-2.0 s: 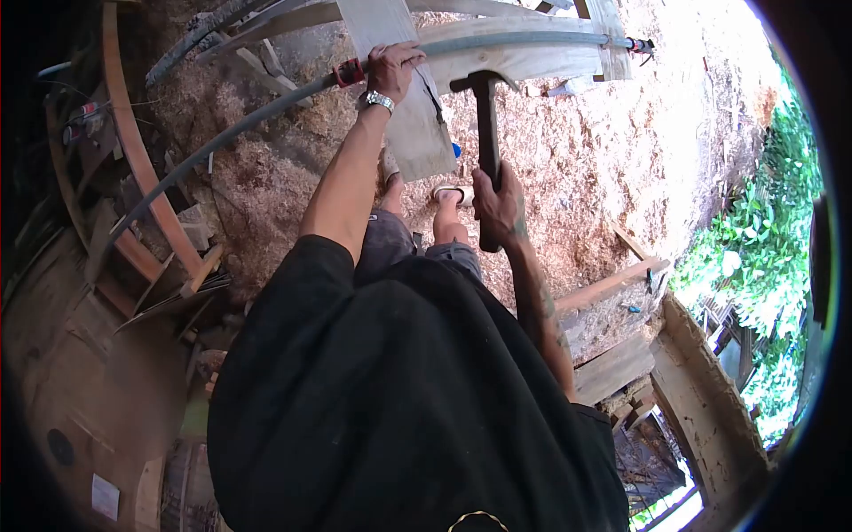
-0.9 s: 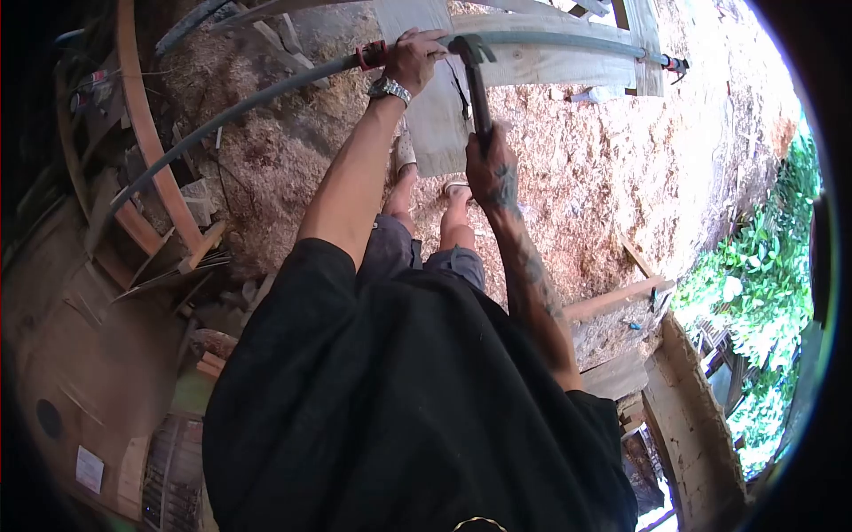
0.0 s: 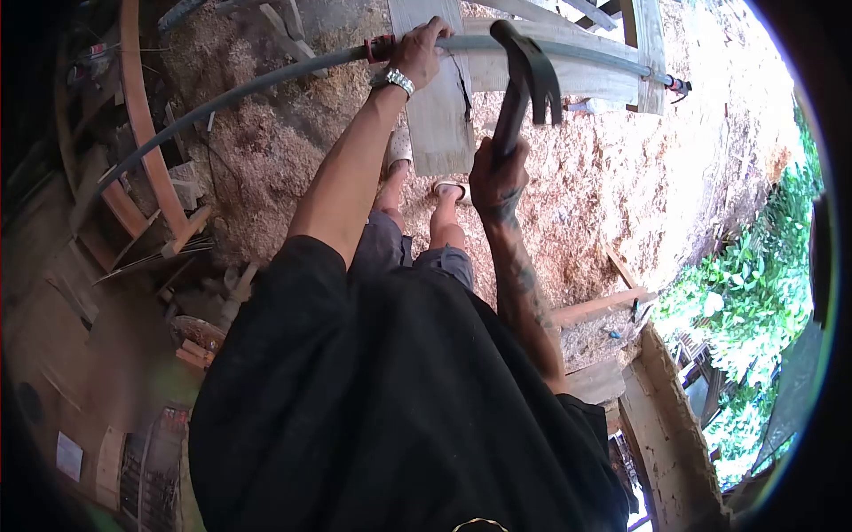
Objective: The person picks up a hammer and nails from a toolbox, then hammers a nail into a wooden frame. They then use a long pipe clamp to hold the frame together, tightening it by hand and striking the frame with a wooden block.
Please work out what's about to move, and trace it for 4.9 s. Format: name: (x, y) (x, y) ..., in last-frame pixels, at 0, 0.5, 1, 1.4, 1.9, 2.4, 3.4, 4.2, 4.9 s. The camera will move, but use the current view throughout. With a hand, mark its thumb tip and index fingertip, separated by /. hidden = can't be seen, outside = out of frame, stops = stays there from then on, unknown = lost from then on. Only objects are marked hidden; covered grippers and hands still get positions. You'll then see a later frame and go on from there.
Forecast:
claw hammer: (515, 101) (511, 117) (476, 100) (479, 102) (525, 260) (523, 296) outside stops
long grey pipe clamp with red jaws: (453, 43) (453, 43) (453, 43) (453, 43) (453, 43) (453, 43) (453, 43) (453, 43) (502, 82)
left hand: (438, 49)/(441, 34) (438, 47)/(440, 35) (445, 46)/(445, 31) (443, 48)/(443, 35) (457, 61)/(463, 54) (477, 62)/(475, 56) (603, 91)/(588, 35) (610, 33)/(602, 37) (640, 32)/(620, 27)
right hand: (482, 142)/(500, 133) (476, 140)/(490, 137) (469, 137)/(482, 129) (477, 142)/(486, 141) (519, 275)/(521, 282) (531, 299)/(523, 301) (663, 25)/(666, 20) (658, 86)/(654, 95) (659, 103)/(666, 104)

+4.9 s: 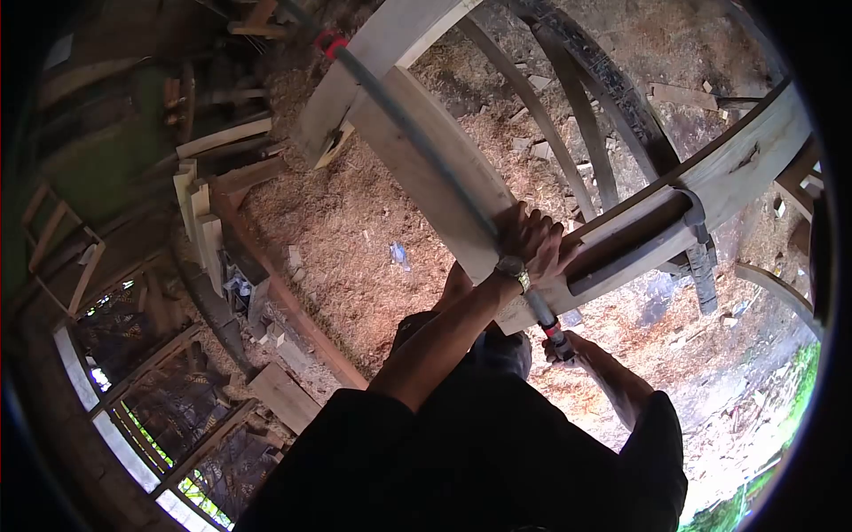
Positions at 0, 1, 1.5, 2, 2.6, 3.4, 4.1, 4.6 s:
long grey pipe clamp with red jaws: (426, 153) (445, 164) (459, 172) (471, 206) (458, 182) (472, 206) (429, 162) (426, 176)
left hand: (574, 249)/(562, 223) (581, 253)/(555, 240) (585, 260)/(554, 231) (583, 255)/(553, 227) (581, 252)/(549, 236) (581, 255)/(551, 242) (567, 237)/(568, 224) (406, 105)/(399, 127)
right hand: (548, 336)/(550, 344) (605, 337)/(599, 338) (609, 357)/(586, 342) (561, 401)/(552, 376) (584, 345)/(573, 350) (631, 350)/(611, 330) (565, 339)/(556, 334) (539, 399)/(552, 386)

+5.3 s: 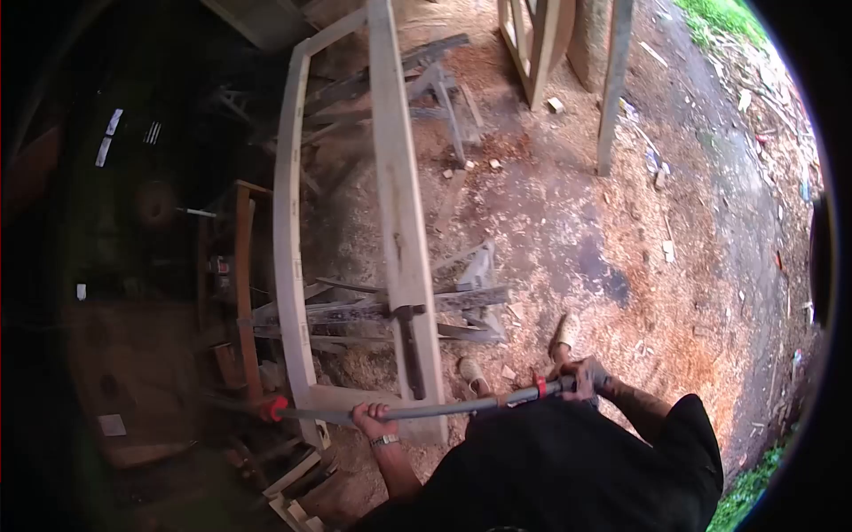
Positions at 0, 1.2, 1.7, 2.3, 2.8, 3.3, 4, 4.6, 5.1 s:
long grey pipe clamp with red jaws: (379, 415) (414, 79) (377, 22) (347, 16) (335, 32) (339, 25) (341, 21) (341, 21) (340, 28)
left hand: (363, 397)/(365, 408) (402, 56)/(402, 61) (354, 7)/(355, 8) (336, 15)/(338, 15) (326, 34)/(329, 34) (345, 17)/(352, 22) outside/(383, 7) stops
right hand: (561, 396)/(562, 374) (563, 49)/(565, 46) outside outside outside outside outside outside outside

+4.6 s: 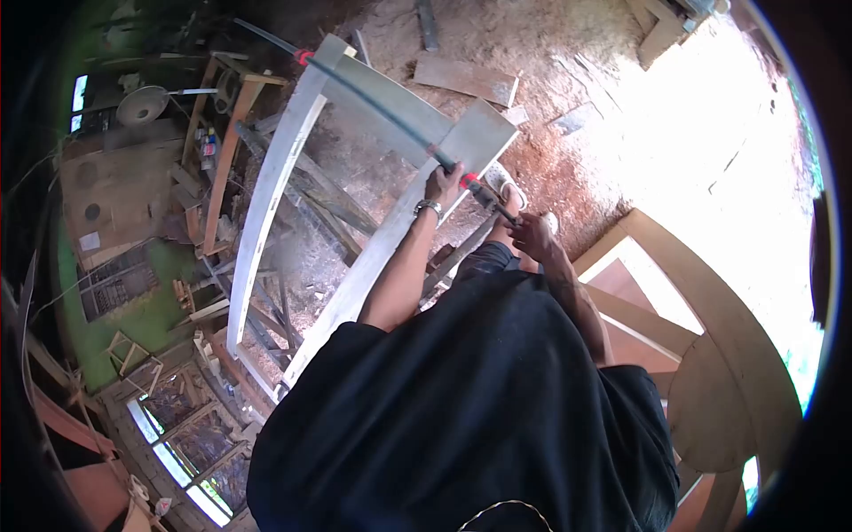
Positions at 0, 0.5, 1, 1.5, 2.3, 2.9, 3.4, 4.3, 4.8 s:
left hand: (463, 164)/(453, 177) (465, 159)/(454, 173) (463, 159)/(455, 172) (463, 160)/(455, 173) (463, 159)/(455, 172) (469, 165)/(460, 180) (471, 167)/(467, 185) (472, 166)/(469, 187) (474, 167)/(468, 179)
right hand: (519, 218)/(514, 223) (497, 256)/(499, 234) (524, 209)/(491, 214) (515, 238)/(509, 227) (529, 218)/(497, 216) (525, 222)/(518, 219) (526, 212)/(526, 209) (531, 209)/(541, 205) (526, 212)/(518, 228)

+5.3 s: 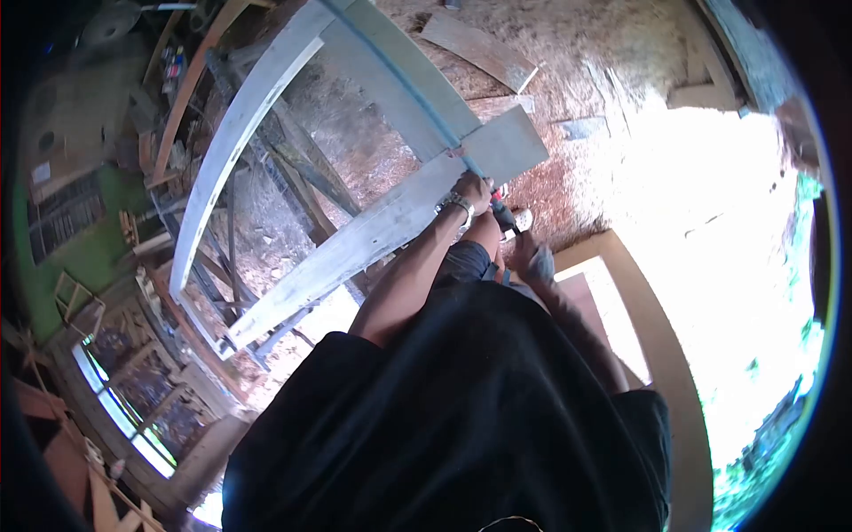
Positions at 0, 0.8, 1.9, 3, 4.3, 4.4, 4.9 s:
long grey pipe clamp with red jaws: (406, 85) (408, 90) (418, 97) (410, 50) (418, 86) (417, 86) (422, 101)
left hand: (493, 180)/(476, 182) (508, 199)/(499, 200) (511, 199)/(506, 202) (454, 190)/(453, 194) (500, 201)/(496, 202) (506, 196)/(503, 197) (513, 200)/(511, 201)
right hand: (521, 239)/(523, 238) (520, 241)/(525, 241) (517, 238)/(510, 245) (509, 215)/(519, 225) (519, 248)/(522, 235) stops

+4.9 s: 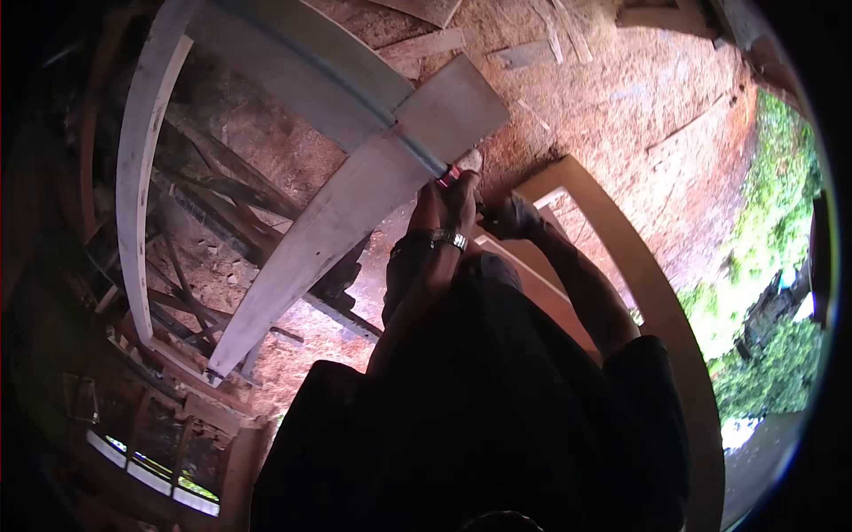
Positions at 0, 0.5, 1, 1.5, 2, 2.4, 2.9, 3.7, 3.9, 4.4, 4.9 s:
long grey pipe clamp with red jaws: (326, 72) (317, 65) (318, 64) (299, 62) (366, 63) (430, 88) (330, 60) (280, 65) (291, 59) (295, 58) (306, 64)
left hand: (470, 176)/(468, 176) (471, 172)/(468, 180) (474, 174)/(468, 181) (471, 177)/(466, 175) (469, 178)/(466, 180) (473, 179)/(474, 181) (468, 177)/(462, 176) (466, 181)/(462, 183) (468, 172)/(465, 178) (458, 173)/(457, 183) (441, 180)/(448, 174)
right hand: (483, 221)/(487, 214) (498, 230)/(503, 222) (491, 232)/(500, 222) (483, 219)/(492, 200) (482, 212)/(499, 198) (487, 207)/(502, 205) (497, 223)/(499, 217) (495, 199)/(486, 203) (499, 177)/(491, 182) (472, 111)/(468, 117) (500, 65)/(494, 72)

